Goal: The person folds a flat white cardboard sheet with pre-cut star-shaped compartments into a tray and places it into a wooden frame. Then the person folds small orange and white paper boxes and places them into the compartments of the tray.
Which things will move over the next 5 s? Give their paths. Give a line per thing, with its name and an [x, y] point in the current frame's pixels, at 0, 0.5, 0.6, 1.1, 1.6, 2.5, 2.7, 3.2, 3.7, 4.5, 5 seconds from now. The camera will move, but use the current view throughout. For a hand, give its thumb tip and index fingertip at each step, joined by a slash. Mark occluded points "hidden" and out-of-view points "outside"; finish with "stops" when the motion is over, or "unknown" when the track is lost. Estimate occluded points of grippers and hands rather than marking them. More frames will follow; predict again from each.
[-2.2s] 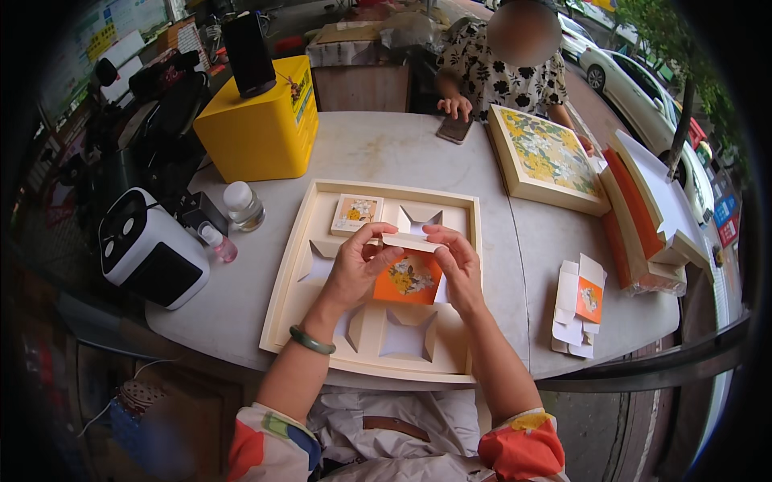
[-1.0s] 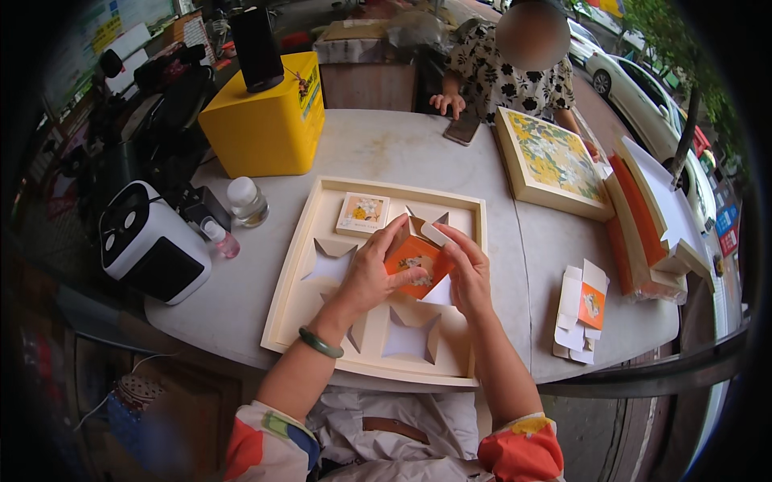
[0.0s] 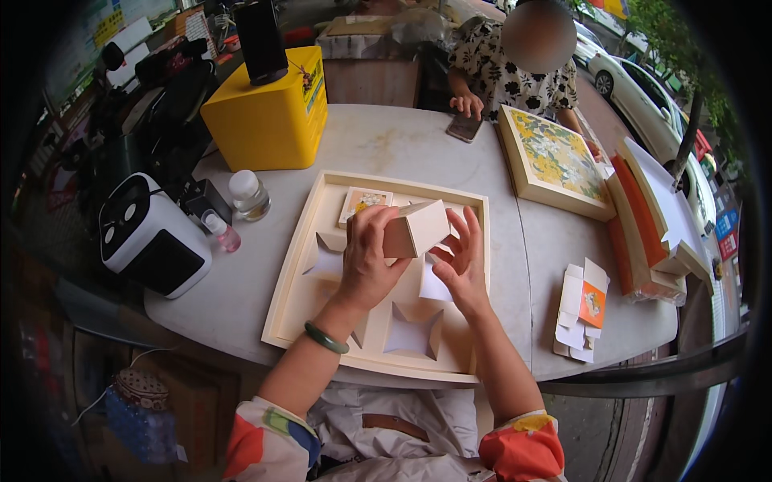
small orange and white paper box: [415, 230] [422, 232] [417, 240] [396, 204] [442, 210] [433, 213] [435, 214] [435, 216] [436, 213] [430, 219] [434, 220]
left hand: [417, 253]/[400, 208] [386, 232]/[376, 194] [379, 227]/[379, 195] [406, 227]/[363, 187] [447, 234]/[416, 191] [435, 241]/[427, 198] [441, 245]/[431, 197] [446, 254]/[439, 203] [445, 239]/[439, 200] [443, 246]/[435, 206] [443, 246]/[431, 204]
right hand: [428, 264]/[466, 206] [431, 270]/[461, 202] [435, 272]/[454, 207] [489, 258]/[507, 240] [469, 281]/[473, 258] [465, 283]/[466, 261] [467, 283]/[467, 261] [467, 284]/[466, 263] [466, 283]/[465, 263] [464, 284]/[462, 264] [522, 281]/[535, 269]

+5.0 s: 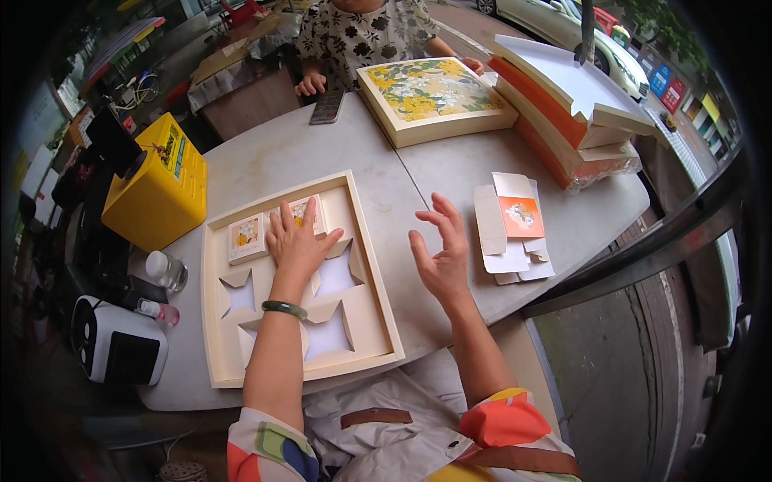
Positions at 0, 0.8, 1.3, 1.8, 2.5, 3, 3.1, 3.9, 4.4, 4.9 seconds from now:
small orange and white paper box: [302, 218] [280, 215] [280, 215] [280, 215] [280, 215] [280, 215] [280, 215] [280, 215] [280, 215] hidden
small orange and white paper box: [511, 219] [535, 219] [545, 206] [353, 197] [275, 228] [287, 246] [288, 245] [286, 253] [275, 236] [294, 228]
left hand: [338, 234]/[311, 201] [301, 386]/[289, 357] [320, 362]/[313, 350] [284, 303]/[269, 278] [267, 228]/[274, 219] [261, 228]/[272, 222] [263, 227]/[276, 225] [256, 228]/[270, 238] [271, 242]/[263, 208] [257, 231]/[257, 210]
right hand: [418, 232]/[425, 214] [534, 226]/[562, 202] [563, 209]/[561, 207] [386, 177]/[380, 164] [297, 218]/[306, 196] [303, 216]/[300, 222] [304, 215]/[304, 224] [302, 225]/[302, 237] [292, 241]/[288, 223] [296, 224]/[304, 192]

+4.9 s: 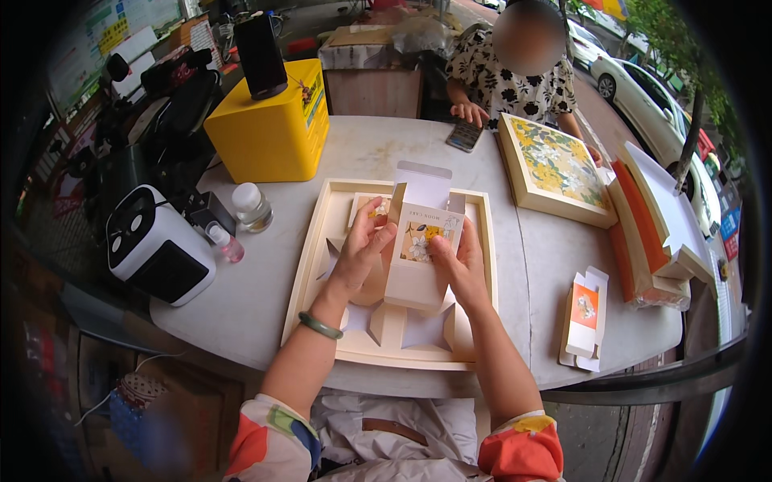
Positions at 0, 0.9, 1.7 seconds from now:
small orange and white paper box: [426, 239] [421, 242] [415, 256]
left hand: [394, 225]/[389, 201] [398, 223]/[383, 192] [403, 243]/[404, 220]
right hand: [433, 237]/[442, 209] outside [426, 236]/[428, 223]

